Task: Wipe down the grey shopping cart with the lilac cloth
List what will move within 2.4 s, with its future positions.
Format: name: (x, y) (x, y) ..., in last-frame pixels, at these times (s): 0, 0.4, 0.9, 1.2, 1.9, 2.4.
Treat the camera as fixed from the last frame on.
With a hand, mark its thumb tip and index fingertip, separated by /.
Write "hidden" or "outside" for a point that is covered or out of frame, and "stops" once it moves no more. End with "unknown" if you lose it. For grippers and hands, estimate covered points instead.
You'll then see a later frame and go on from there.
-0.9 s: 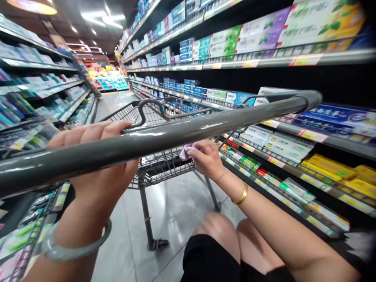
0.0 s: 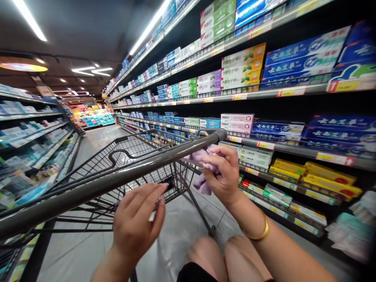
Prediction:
grey shopping cart: (144, 168) (129, 171) (153, 179) (140, 176) (110, 183) (95, 177)
lilac cloth: (200, 167) (218, 149) (210, 152) (190, 161) (131, 178) (92, 190)
left hand: (159, 199)/(166, 186) (207, 154)/(209, 134) (169, 150)/(157, 163) (133, 154)/(122, 172) (64, 170)/(76, 171) (42, 182)/(44, 206)
right hand: (199, 165)/(197, 161) (209, 135)/(207, 129) (204, 132)/(201, 129) (183, 138)/(180, 135) (120, 152)/(121, 149) (87, 169)/(87, 164)

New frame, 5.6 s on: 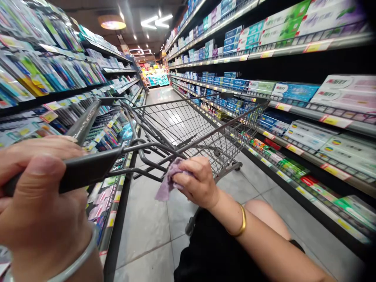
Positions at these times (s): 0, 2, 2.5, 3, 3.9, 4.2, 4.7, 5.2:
grey shopping cart: hidden (181, 147) (182, 146) (184, 140) (189, 139) stops
lilac cloth: (170, 179) (134, 111) (149, 112) (165, 114) (202, 108) (199, 97) (193, 105) (189, 111)
right hand: (177, 181)/(174, 179) (127, 105)/(130, 102) unknown

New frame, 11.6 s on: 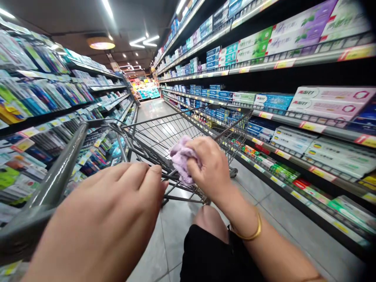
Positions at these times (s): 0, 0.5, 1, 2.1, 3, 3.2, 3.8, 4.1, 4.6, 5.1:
grey shopping cart: (173, 145) (171, 158) (172, 159) (179, 149) (186, 153) (185, 153) (186, 152) (186, 154) (187, 152) (183, 153)
lilac cloth: (183, 158) (190, 156) (178, 165) (179, 159) (180, 176) (182, 180) (182, 184) (185, 184) (190, 180) (197, 172)
left hand: (152, 198)/(155, 200) (155, 171)/(143, 183) (140, 158)/(131, 170) (162, 157)/(165, 155) (164, 157)/(164, 157) (164, 156)/(163, 156) (158, 154)/(156, 155) stops
right hand: (188, 160)/(178, 149) (190, 158)/(184, 150) (178, 171)/(173, 167) (170, 176)/(170, 163) (176, 184)/(170, 182) (180, 187)/(176, 186) (181, 191)/(177, 189) (182, 189)/(179, 188) (192, 179)/(187, 177) (202, 169)/(197, 165)

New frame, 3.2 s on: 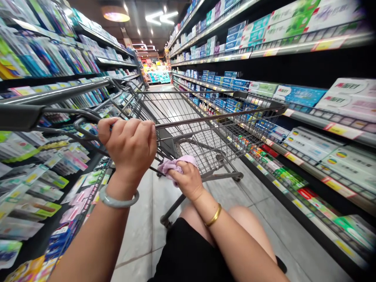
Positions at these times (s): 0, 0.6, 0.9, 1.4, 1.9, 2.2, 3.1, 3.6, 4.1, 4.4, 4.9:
grey shopping cart: (182, 133) (183, 133) (183, 134) (184, 132) (180, 133) (180, 132) (178, 137) (177, 140) (177, 138) (174, 137) (173, 142)
lilac cloth: (175, 166) (175, 170) (178, 171) (185, 167) (194, 160) (187, 164) (195, 156) (199, 147) (197, 144) (197, 146) (205, 145)
left hand: (154, 131)/(154, 131) (148, 128)/(147, 130) (148, 128)/(147, 130) (147, 130)/(148, 130) (147, 130)/(147, 129) (144, 131)/(145, 130) (139, 135)/(138, 135) (135, 142)/(134, 139) (169, 132)/(165, 136) (165, 134)/(163, 140) (156, 139)/(155, 146)
right hand: (172, 172)/(168, 171) (173, 177)/(169, 174) (174, 176)/(171, 174) (187, 167)/(181, 163) (200, 158)/(195, 151) (194, 162)/(187, 155) (200, 150)/(196, 146) (199, 145)/(196, 139) (198, 143)/(193, 137) (201, 140)/(198, 134) (203, 141)/(199, 133)

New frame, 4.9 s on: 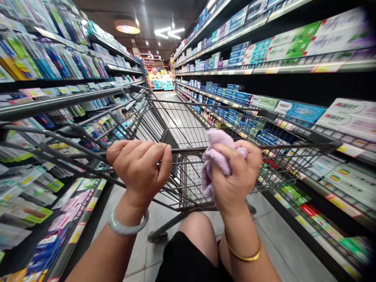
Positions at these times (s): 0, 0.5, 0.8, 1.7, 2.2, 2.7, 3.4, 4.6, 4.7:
grey shopping cart: (183, 153) (196, 153) (199, 151) (210, 147) (229, 150) (227, 150) (235, 150) (232, 148) (230, 148)
lilac cloth: (216, 159) (225, 155) (235, 158) (223, 183) (227, 184) (209, 186) (230, 188) (251, 163) (244, 164)
left hand: (167, 150)/(165, 156) (170, 148)/(164, 156) (171, 147)/(166, 154) (242, 150)/(230, 151) (244, 150)/(233, 150) (245, 147)/(230, 150) (240, 147)/(228, 150) (226, 141)/(217, 144) (225, 139)/(215, 142)
right hand: (214, 154)/(212, 147) (221, 155)/(216, 144) (229, 155)/(225, 147) (218, 191)/(217, 188) (216, 193)/(213, 191) (214, 199)/(211, 197) (232, 199)/(231, 198) (253, 168)/(250, 166) (246, 178)/(243, 175)

